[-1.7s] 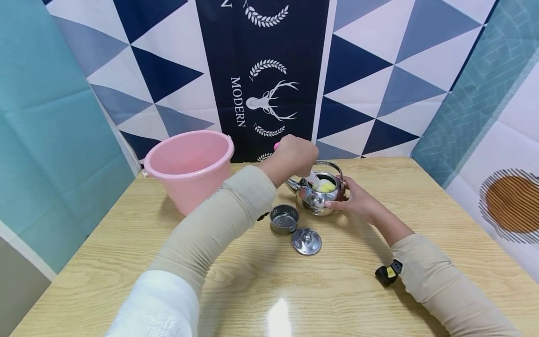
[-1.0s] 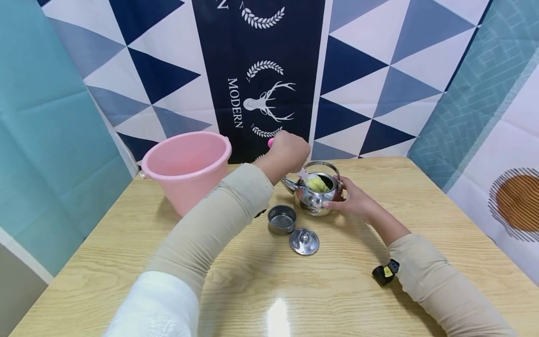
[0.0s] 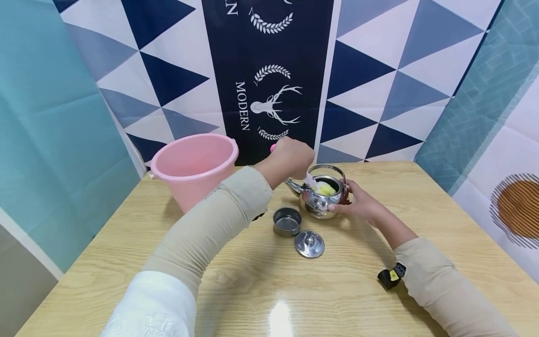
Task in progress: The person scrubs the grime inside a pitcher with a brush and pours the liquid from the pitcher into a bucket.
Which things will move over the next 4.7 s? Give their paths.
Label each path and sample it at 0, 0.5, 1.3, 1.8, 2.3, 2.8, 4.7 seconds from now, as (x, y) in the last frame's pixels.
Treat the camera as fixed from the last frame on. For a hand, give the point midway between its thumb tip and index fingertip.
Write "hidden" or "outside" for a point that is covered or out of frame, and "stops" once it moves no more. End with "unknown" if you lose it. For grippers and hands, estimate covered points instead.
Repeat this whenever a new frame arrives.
pink-handled yellow sponge brush: (307, 176) (308, 176) (316, 183) (310, 181) (316, 181) (317, 183) (311, 182)
left hand: (308, 171) (312, 169) (320, 177) (318, 169) (324, 169) (325, 173) (315, 168)

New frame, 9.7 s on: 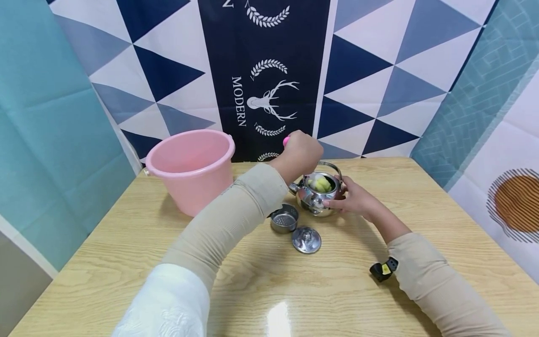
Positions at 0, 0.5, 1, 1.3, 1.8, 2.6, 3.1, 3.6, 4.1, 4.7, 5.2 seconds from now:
left hand: (316, 162) (323, 175) (314, 167) (312, 163) (322, 165) (313, 169) (310, 160) (322, 163) (324, 175) (316, 163) (313, 165)

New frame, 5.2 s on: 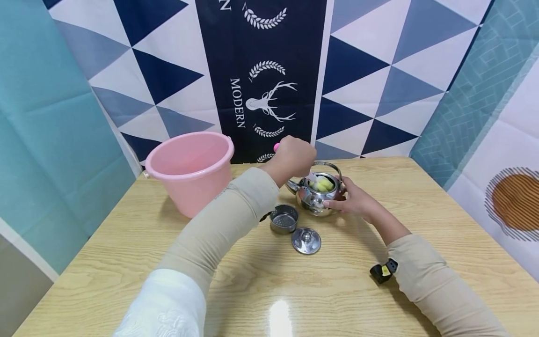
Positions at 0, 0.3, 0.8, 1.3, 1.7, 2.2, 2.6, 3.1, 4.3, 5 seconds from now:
pink-handled yellow sponge brush: (307, 174) (305, 176) (308, 175) (311, 172) (312, 171) (311, 166) (309, 161) (296, 158) (279, 178) (272, 187)
left hand: (311, 165) (308, 167) (313, 164) (317, 164) (317, 163) (317, 158) (311, 150) (292, 153) (274, 180) (266, 192)

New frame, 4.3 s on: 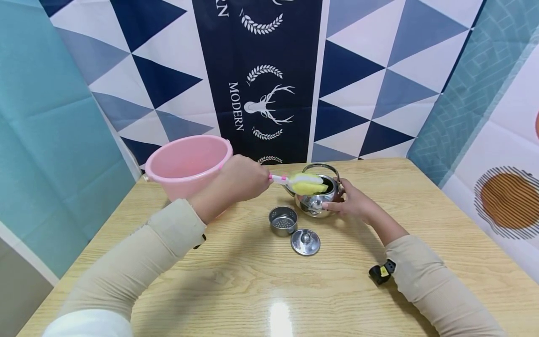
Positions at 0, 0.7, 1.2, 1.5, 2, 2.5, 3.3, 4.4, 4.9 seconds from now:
pink-handled yellow sponge brush: (277, 179) (270, 189) (267, 190) (265, 193) (256, 196) (236, 208) (223, 213) (223, 219) (197, 233)
left hand: (272, 181) (265, 193) (263, 200) (263, 202) (253, 209) (228, 222) (215, 226) (217, 230) (274, 198)
right hand: (337, 193) (337, 193) (337, 192) (337, 192) (337, 192) (336, 192) (337, 192) (337, 191) (343, 183)

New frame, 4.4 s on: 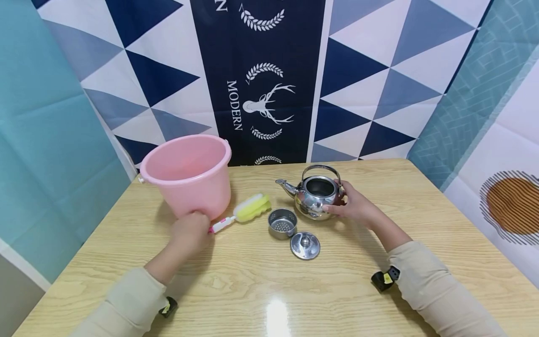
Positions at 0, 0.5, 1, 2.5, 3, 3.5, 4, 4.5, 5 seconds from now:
stainless steel teapot: (318, 197) (317, 197) (319, 198) (316, 191) (309, 187) (296, 177) (279, 163) (255, 150) (233, 137)
left hand: (215, 234) (274, 201) (286, 180) (299, 175) (293, 171) (281, 162) (261, 147) (237, 134) (214, 121)
right hand: (338, 194) (345, 186) (357, 184) (347, 178) (337, 172) (324, 162) (307, 145) (284, 128) (261, 119)

